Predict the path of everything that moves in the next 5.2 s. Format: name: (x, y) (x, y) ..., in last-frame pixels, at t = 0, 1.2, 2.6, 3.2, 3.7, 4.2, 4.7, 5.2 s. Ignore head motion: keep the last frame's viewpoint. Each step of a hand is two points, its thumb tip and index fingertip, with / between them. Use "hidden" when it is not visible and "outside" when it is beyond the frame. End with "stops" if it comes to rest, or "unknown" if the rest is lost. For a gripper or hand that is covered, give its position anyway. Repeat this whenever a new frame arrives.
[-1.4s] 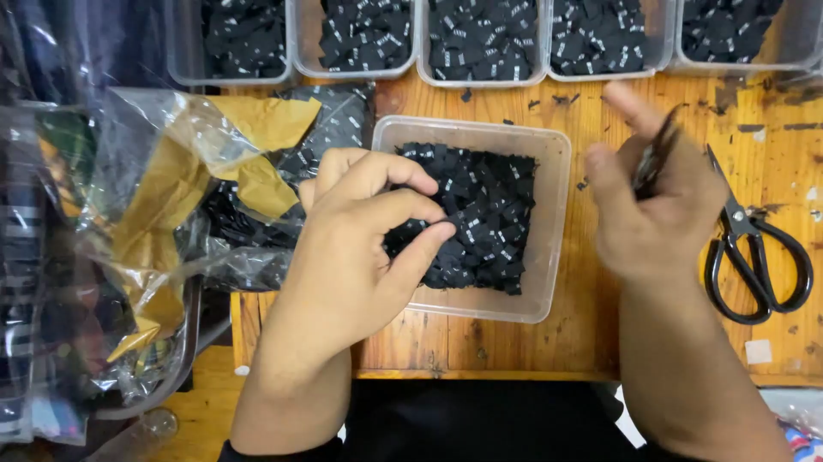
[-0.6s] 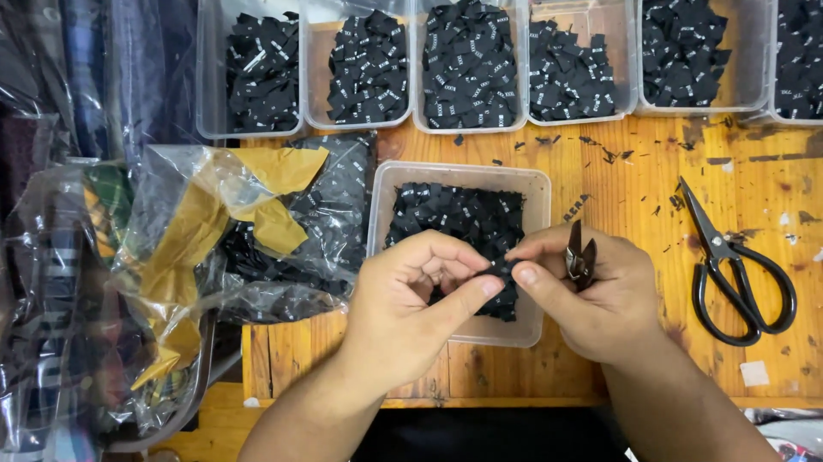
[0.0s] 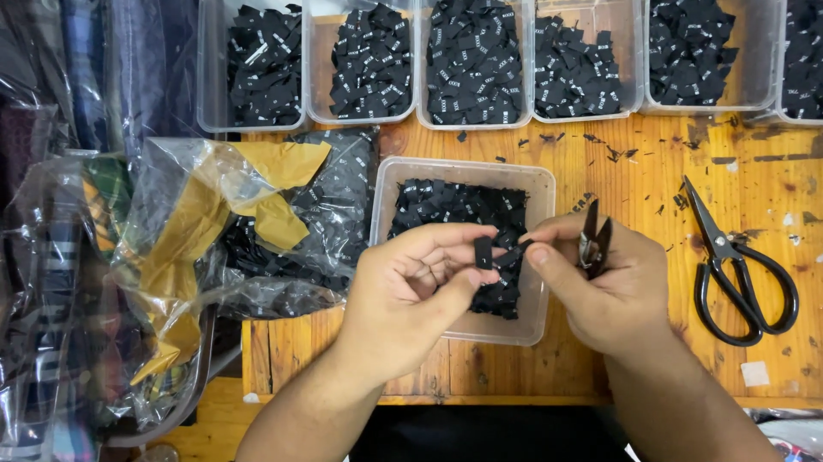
black thread snips: (593, 241) (532, 275) (513, 281) (510, 282) (506, 286) (505, 286) (558, 242) (571, 247)
small black size label: (484, 253) (479, 257) (480, 266) (480, 269) (479, 274) (483, 274) (501, 257) (505, 275)
left hand: (484, 274)/(492, 232) (476, 267)/(476, 258) (480, 275)/(478, 267) (478, 278)/(476, 269) (477, 283)/(472, 275) (481, 285)/(476, 279) (488, 279)/(497, 252) (480, 283)/(507, 246)
right hand: (534, 250)/(532, 240) (527, 292)/(496, 251) (512, 302)/(492, 281) (507, 297)/(490, 283) (506, 299)/(490, 292) (509, 296)/(494, 288) (539, 265)/(520, 249) (532, 260)/(530, 267)

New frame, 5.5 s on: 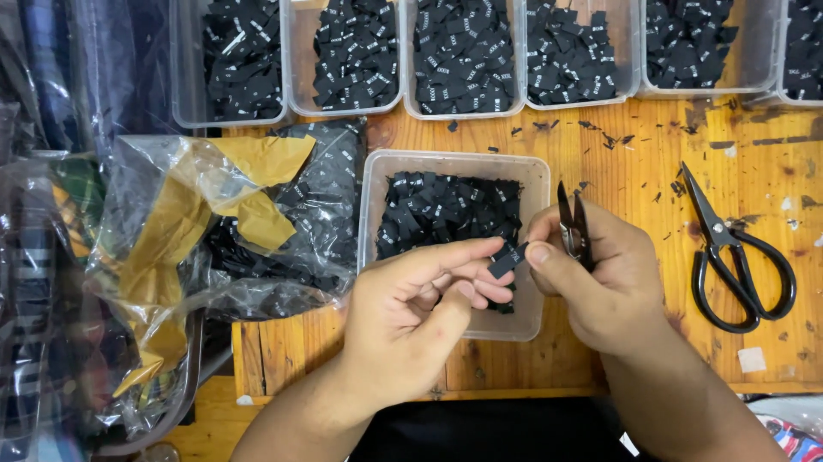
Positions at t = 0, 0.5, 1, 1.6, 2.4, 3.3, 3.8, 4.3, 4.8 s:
black thread snips: (575, 231) (689, 123) (670, 123) (673, 148) (613, 181) (569, 222) (574, 232) (574, 226) (622, 169)
small black size label: (507, 261) (602, 122) hidden hidden hidden hidden hidden hidden hidden
small black size label: hidden hidden hidden hidden (473, 249) (506, 238) (494, 246) (504, 254) (545, 184)
left hand: (470, 281)/(498, 247) (468, 280)/(485, 246) (447, 246)/(451, 223) (446, 274)/(441, 279) (475, 252)/(470, 252) (474, 276)/(496, 241) (488, 270)/(488, 234) (468, 274)/(495, 235) (465, 269)/(490, 235)
right hand: (536, 245)/(534, 251) (631, 120)/(638, 141) (624, 112)/(625, 80) (624, 138)/(622, 104) (561, 181)/(562, 144) (522, 235)/(523, 239) (530, 246)/(512, 230) (526, 240)/(526, 247) (569, 181)/(566, 191)

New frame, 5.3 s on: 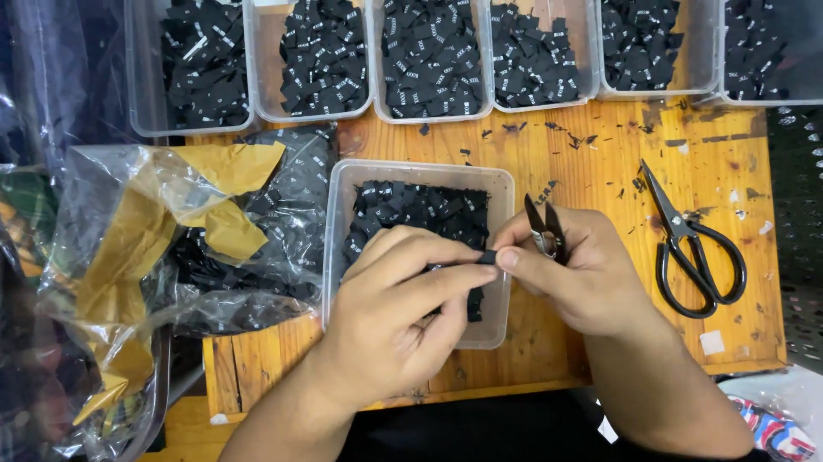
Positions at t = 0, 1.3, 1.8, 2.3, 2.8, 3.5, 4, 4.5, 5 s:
black thread snips: (547, 231) (629, 95) (645, 81) (603, 107) (626, 89) (623, 93) (631, 207) outside (787, 67)
small black size label: (486, 258) (584, 104) (602, 79) (576, 95) (581, 92) (580, 76) (581, 150) (818, 37) hidden
left hand: (462, 279)/(490, 275) (423, 255)/(434, 232) (419, 251)/(430, 234) (429, 273)/(436, 245) (424, 266)/(436, 247) (430, 269)/(439, 248) (435, 270)/(447, 238) (422, 280)/(432, 264) (311, 202)/(329, 194)
right hand: (502, 255)/(498, 263) (597, 108)/(593, 127) (617, 90)/(614, 95) (584, 109)/(587, 94) (593, 95)/(589, 105) (589, 84)/(593, 76) (629, 133)/(623, 126) outside (750, 41)/outside

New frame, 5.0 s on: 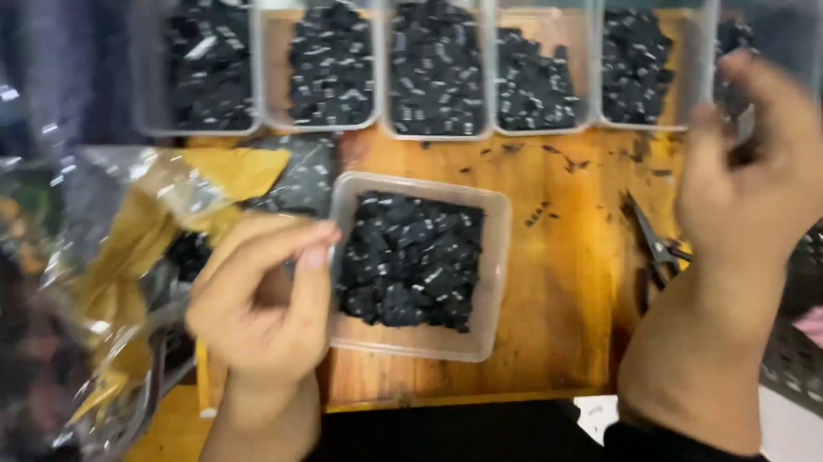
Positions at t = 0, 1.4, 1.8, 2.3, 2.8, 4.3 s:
black thread snips: (743, 131) (422, 283) (480, 262) (497, 249) (495, 247) (481, 258)
small black size label: hidden hidden hidden (414, 276) (440, 271) (425, 271)
left hand: (316, 234)/(333, 226) (332, 223)/(340, 214) (400, 287)/(401, 250) (408, 286)/(406, 258) (424, 301)/(427, 279) (425, 294)/(420, 264)
right hand: (714, 105)/(743, 62) (462, 274)/(462, 290) (443, 292)/(437, 292) (466, 275)/(447, 270) (452, 270)/(451, 268) (433, 277)/(436, 270)

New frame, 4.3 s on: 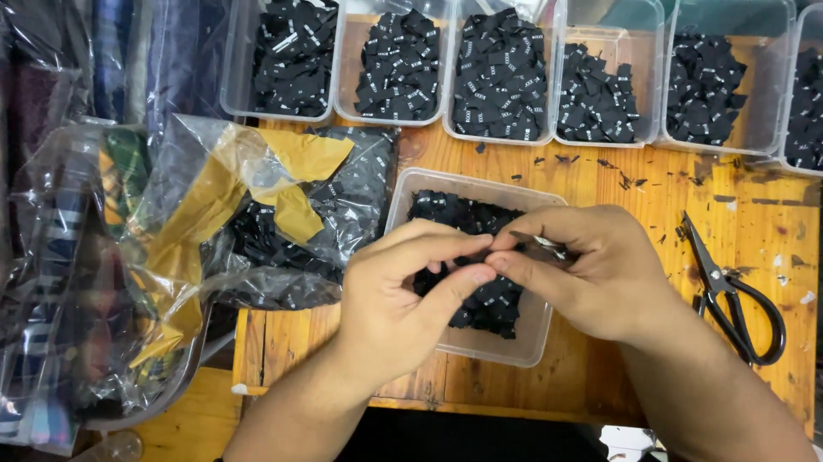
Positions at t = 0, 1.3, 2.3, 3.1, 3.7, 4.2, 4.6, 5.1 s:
black thread snips: (547, 246) (496, 268) (499, 266) (497, 264) (522, 219) (559, 211) (568, 226) (544, 236)
small black size label: (489, 252) (457, 256) (460, 255) (459, 253) (479, 233) (481, 221) (497, 230) (492, 250)
left hand: (490, 271)/(489, 241) (451, 262)/(453, 255) (453, 261)/(455, 254) (449, 259)/(450, 250) (437, 252)/(460, 229) (454, 291)/(475, 212) (456, 313)/(483, 228) (471, 266)/(469, 219)
right hand: (494, 261)/(496, 255) (490, 295)/(477, 257) (497, 289)/(479, 261) (494, 283)/(479, 265) (525, 245)/(496, 220) (524, 243)/(498, 223) (518, 258)/(506, 237) (496, 278)/(508, 273)

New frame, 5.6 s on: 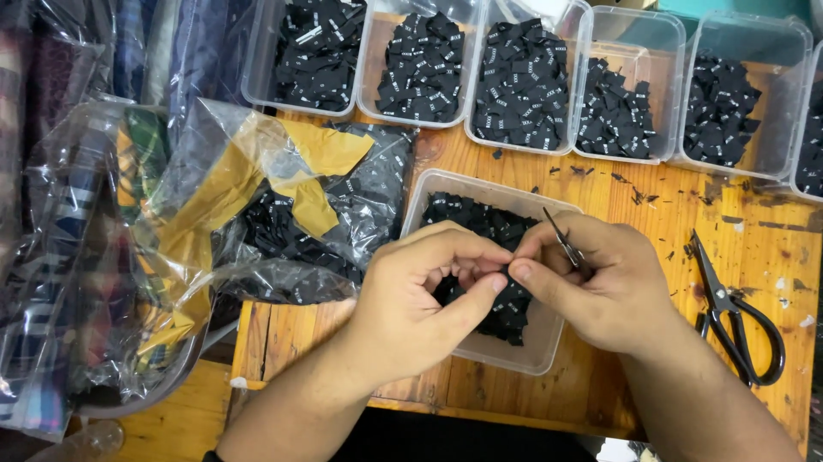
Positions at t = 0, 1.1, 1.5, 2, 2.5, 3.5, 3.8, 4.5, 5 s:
black thread snips: (568, 246) (524, 265) (521, 258) (516, 259) (510, 257) stops
small black size label: (507, 266) (477, 247) (476, 243) (476, 245) stops
left hand: (502, 278)/(509, 260) (465, 248)/(473, 236) (469, 251)/(476, 232) (467, 250)/(474, 237) (466, 251)/(475, 239) (473, 249)/(476, 243) (472, 250)/(474, 246) stops
right hand: (516, 267)/(522, 266) (516, 280)/(493, 265) (520, 275)/(498, 254) (516, 273)/(494, 255) (519, 270)/(490, 260) stops

